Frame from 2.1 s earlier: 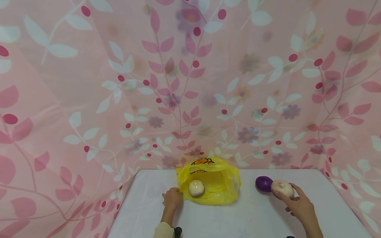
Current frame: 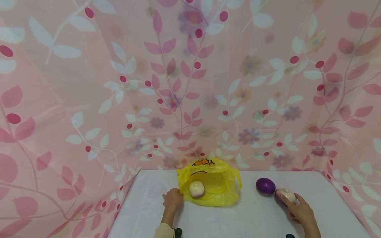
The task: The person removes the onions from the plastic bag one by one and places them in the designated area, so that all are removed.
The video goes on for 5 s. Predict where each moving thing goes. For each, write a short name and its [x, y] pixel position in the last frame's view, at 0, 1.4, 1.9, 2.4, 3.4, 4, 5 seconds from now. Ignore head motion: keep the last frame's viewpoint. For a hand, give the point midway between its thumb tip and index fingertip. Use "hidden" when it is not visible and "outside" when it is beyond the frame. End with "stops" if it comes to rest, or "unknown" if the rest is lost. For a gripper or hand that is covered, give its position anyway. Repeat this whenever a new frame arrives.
right hand: [290, 196] [291, 199] [291, 197] [286, 194] [265, 191] [256, 192] [239, 194]

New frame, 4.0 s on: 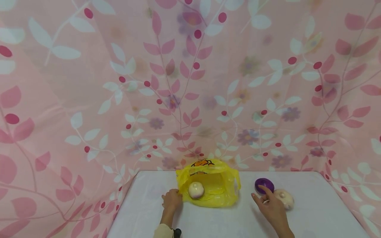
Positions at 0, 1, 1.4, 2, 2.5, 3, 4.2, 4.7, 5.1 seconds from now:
right hand: [255, 192] [238, 194] [233, 195] [227, 195] [221, 195] [217, 194] [208, 193] [203, 192] [202, 192]

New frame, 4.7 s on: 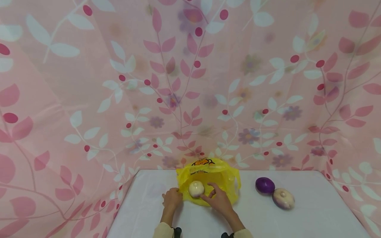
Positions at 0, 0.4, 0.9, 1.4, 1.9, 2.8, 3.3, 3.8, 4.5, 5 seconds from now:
right hand: [204, 191] [202, 191] [199, 190] [197, 190] [194, 189] [194, 190] [195, 190] [197, 190] [199, 189] [200, 190]

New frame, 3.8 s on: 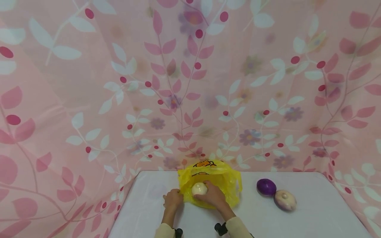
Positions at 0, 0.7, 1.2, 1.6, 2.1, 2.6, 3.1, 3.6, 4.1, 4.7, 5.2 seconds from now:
round cream-white onion: [199, 190] [201, 190] [204, 191] [206, 191] [208, 193] [211, 194] [218, 195] [224, 195] [227, 196] [235, 196] [242, 197]
right hand: [198, 191] [200, 191] [201, 191] [204, 191] [206, 193] [210, 195] [217, 195] [223, 196] [226, 196] [234, 197] [241, 198]

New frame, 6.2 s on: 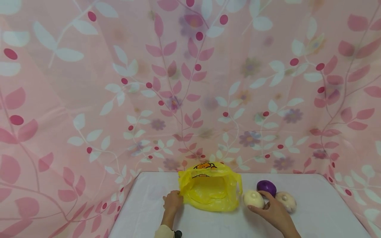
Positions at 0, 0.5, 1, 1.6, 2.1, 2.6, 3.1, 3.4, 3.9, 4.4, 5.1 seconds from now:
round cream-white onion: [254, 200] [259, 203] [261, 205] [264, 205] [264, 204] stops
right hand: [254, 201] [260, 204] [260, 205] [263, 205] [264, 205] [264, 205] [266, 205] [268, 204] [269, 206] [270, 205] [275, 199]

